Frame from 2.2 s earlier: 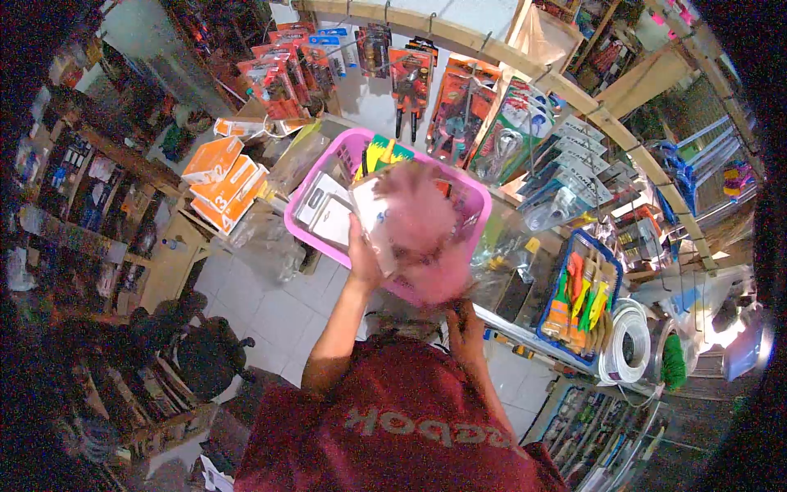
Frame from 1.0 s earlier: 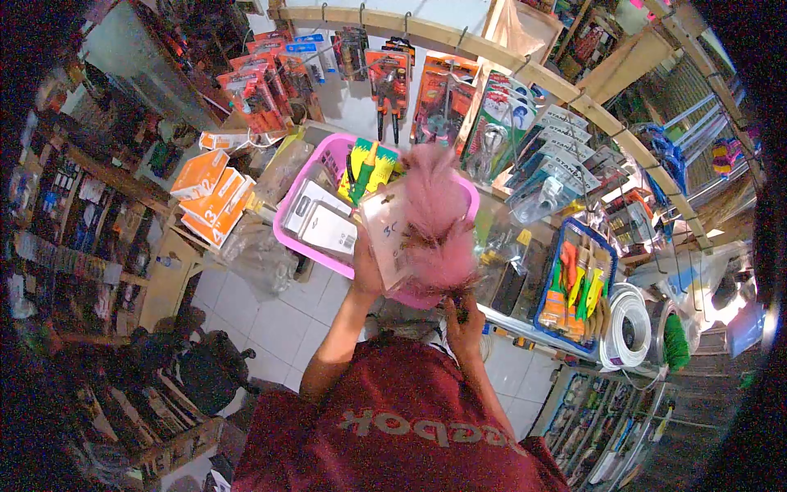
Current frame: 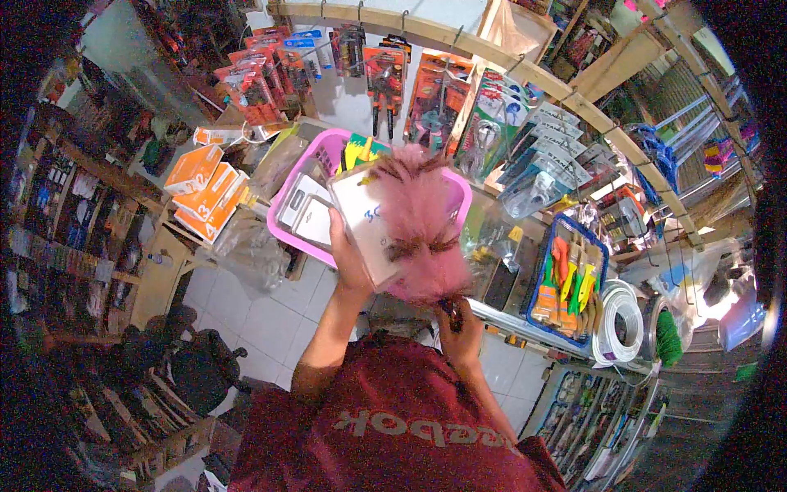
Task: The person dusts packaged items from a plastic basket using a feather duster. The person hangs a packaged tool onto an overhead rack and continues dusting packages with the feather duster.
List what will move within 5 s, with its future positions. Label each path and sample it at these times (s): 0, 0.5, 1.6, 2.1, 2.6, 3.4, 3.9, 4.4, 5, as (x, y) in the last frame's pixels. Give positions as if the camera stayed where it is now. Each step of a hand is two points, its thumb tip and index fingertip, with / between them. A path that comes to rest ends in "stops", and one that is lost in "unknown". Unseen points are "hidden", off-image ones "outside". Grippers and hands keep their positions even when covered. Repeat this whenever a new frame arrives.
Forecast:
pink feather duster: (423, 236) (438, 222) (396, 254) (387, 239) (354, 276) (354, 292) (384, 275) (455, 268) (492, 299)
Makita blister pack marked 35: (373, 228) (393, 237) (349, 217) (303, 208) (260, 194) (326, 228) (347, 228) (381, 244) (436, 251)
left hand: (328, 205)/(377, 183) (347, 213)/(395, 199) (311, 198)/(353, 179) (259, 200)/(302, 170) (227, 201)/(267, 163) (299, 206)/(329, 202) (315, 209)/(344, 211) (370, 208)/(394, 214) (412, 221)/(441, 222)
right hand: (443, 311)/(447, 299) (449, 297)/(459, 285) (420, 329)/(429, 321) (420, 312)/(427, 308) (402, 330)/(407, 327) (425, 317)/(431, 297) (445, 319)/(454, 298) (500, 330)/(508, 312) (547, 338)/(552, 320)

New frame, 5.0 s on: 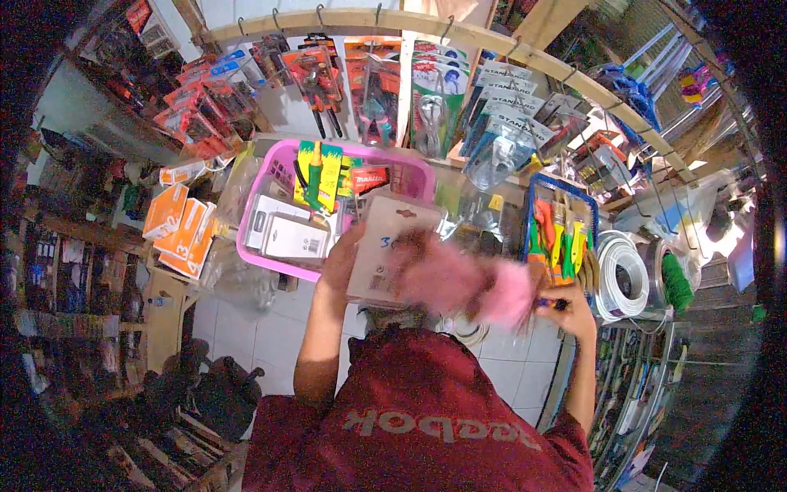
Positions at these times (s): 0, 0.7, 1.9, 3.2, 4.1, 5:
pink feather duster: (467, 284) (484, 211) (395, 225) (357, 257) (394, 259) (387, 281)
Makita blister pack marked 35: (389, 250) (370, 288) (355, 250) hidden (325, 243) (302, 223)
left hand: (355, 225)/(389, 217) (352, 272)/(398, 253) (307, 236)/(336, 207) (291, 237)/(336, 219) (279, 226)/(317, 207) (246, 216)/(292, 179)
right hand: (535, 316)/(538, 295) (511, 290)/(510, 271) (437, 295)/(441, 281) (432, 313)/(436, 300) (445, 323)/(448, 314) (448, 334)/(448, 321)

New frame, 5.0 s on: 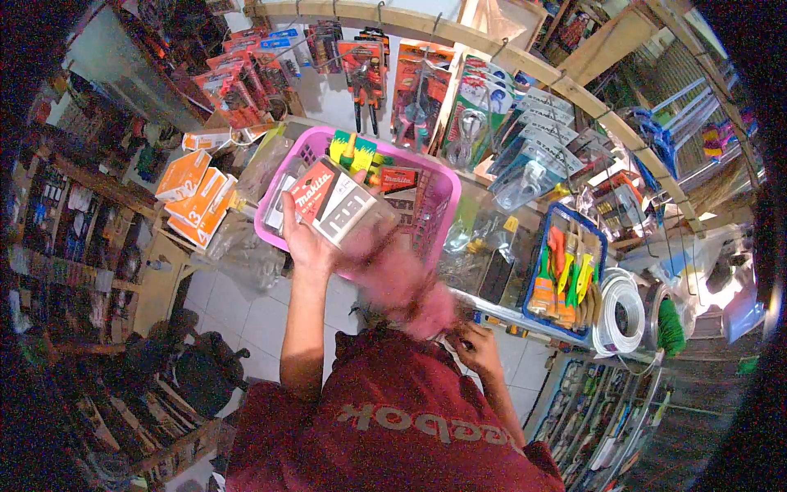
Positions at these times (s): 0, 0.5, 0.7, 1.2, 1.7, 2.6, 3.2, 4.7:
pink feather duster: (401, 280) (417, 293) (440, 289) (450, 337) (471, 250) (394, 251) (387, 232) (428, 244)
Makita blister pack marked 35: (337, 207) (379, 230) (399, 242) (426, 272) (426, 273) (355, 251) (322, 223) (358, 234)
left hand: (282, 189)/(334, 162) (351, 190)/(387, 190) (380, 200)/(420, 217) (402, 220)/(442, 242) (380, 238)/(427, 231) (308, 233)/(348, 190) (273, 201)/(314, 169) (316, 216)/(328, 179)
right hand: (452, 341)/(454, 328) (485, 340)/(488, 329) (514, 333)/(518, 322) (537, 345)/(532, 327) (528, 314)/(533, 299) (460, 311)/(462, 300) (424, 315)/(425, 296) (463, 326)/(466, 309)

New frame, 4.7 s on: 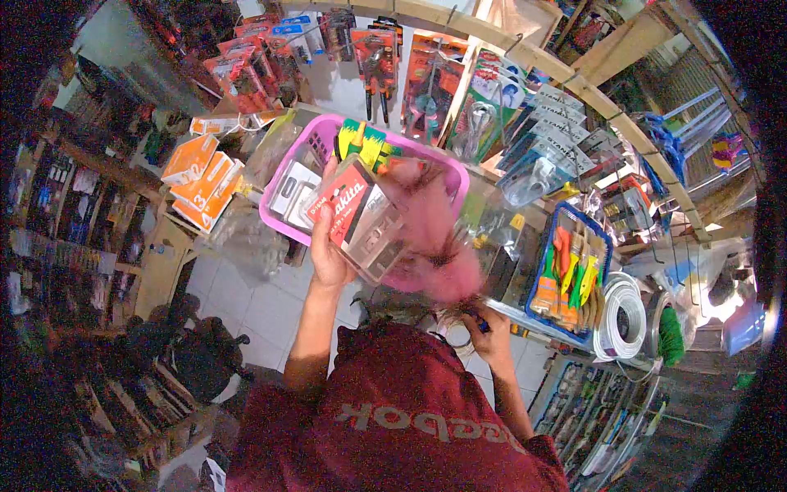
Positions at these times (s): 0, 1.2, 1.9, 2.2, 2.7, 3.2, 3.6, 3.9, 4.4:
pink feather duster: (433, 236) (411, 268) (399, 244) (417, 262) (454, 259) (452, 247) (429, 249) stops
Makita blister pack marked 35: (363, 221) (324, 211) (350, 233) (359, 235) (404, 240) (400, 226) (377, 203) (352, 184) (160, 45)
left hand: (321, 201)/(335, 165) (266, 197)/(300, 160) (347, 259)/(374, 222) (343, 265)/(385, 229) (380, 276)/(394, 225) (367, 261)/(372, 207) (337, 232)/(343, 180) (290, 208)/(296, 146) (128, 19)/(137, 20)
right hand: (464, 321)/(468, 304) (461, 332)/(465, 315) (438, 336)/(440, 323) (462, 350)/(459, 336) (495, 340)/(489, 329) (489, 330)/(488, 319) (460, 337)/(457, 323) (450, 326)/(454, 316) (447, 318)/(453, 320)

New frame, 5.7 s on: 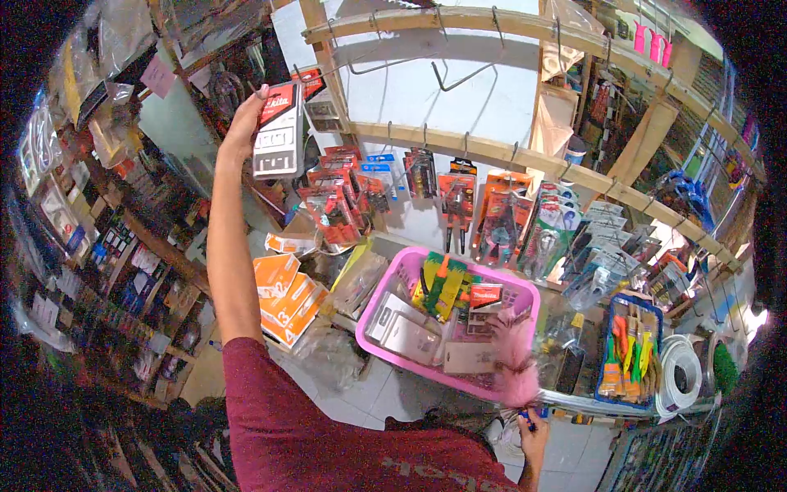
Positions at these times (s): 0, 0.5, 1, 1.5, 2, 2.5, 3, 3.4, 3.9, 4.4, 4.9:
pink feather duster: (516, 360) (523, 375) (556, 360) (570, 354) (581, 351) (533, 340) (545, 306) (586, 339) (591, 346) (584, 330) (584, 338)
Makita blister pack marked 35: (278, 130) (317, 120) stops
red Makita blister pack: (484, 306) (484, 306) (484, 306) (484, 306) (482, 307) (442, 346) (519, 377) (538, 394) (548, 398) (539, 388) (543, 393)
red Makita blister pack: (469, 358) (469, 358) (469, 358) (469, 358) (469, 358) (469, 358) (469, 358) (474, 357) (481, 335) stops
white-backed blister pack with barcode: (411, 339) (411, 339) (411, 339) (411, 339) (411, 339) (411, 339) (411, 339) (411, 339) (411, 339) (407, 336) (431, 346)
left hand: (266, 88)/(279, 95) (254, 97)/(262, 96) (439, 312)/(434, 299) (501, 342)/(466, 312) (498, 318)/(466, 306) (423, 354)/(435, 328) (510, 379)/(502, 361) (462, 359)/(468, 340) (450, 333)/(461, 315) (439, 331)/(444, 319) (439, 339)/(446, 333)
right hand: (520, 418)/(523, 414) (521, 433)/(528, 427) (553, 415)/(556, 415) (569, 410)/(573, 409) (588, 401)/(591, 400) (557, 395)/(558, 387) (532, 389)/(541, 378) (554, 407)/(561, 407) (563, 410)/(570, 417) (558, 400)/(562, 401) (561, 406)/(565, 404)

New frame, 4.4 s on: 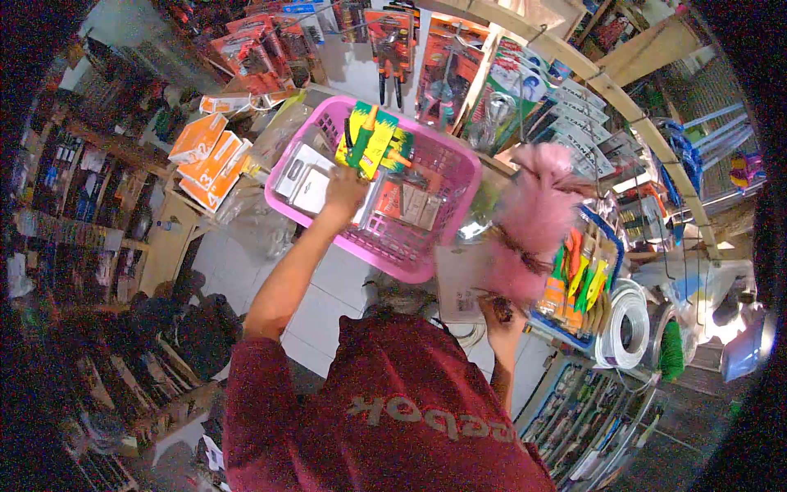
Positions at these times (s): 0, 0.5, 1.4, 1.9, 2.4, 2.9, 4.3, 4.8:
pink feather duster: (530, 228) (529, 238) (514, 234) (545, 238) (465, 258) (429, 305) (381, 234) (370, 268)
red Makita blister pack: (462, 283) (466, 290) (454, 288) (465, 282) (427, 288) (434, 264) (354, 218) (336, 202)
white-backed blister pack with barcode: (322, 194) (345, 208) (340, 197) (328, 191) stops
left hand: (358, 192)/(366, 178) (353, 200)/(362, 194) (339, 176)/(343, 167) (455, 280)/(464, 264) (403, 258)/(440, 259) (398, 258)/(420, 267) (311, 202)/(351, 200) (293, 198)/(347, 204)
right hand: (485, 303)/(489, 306) (487, 312)/(493, 312) (476, 309)/(483, 313) (478, 313)/(483, 302) (496, 315)/(498, 306) (500, 324)/(501, 316) (424, 301)/(420, 280) (434, 311)/(414, 285)

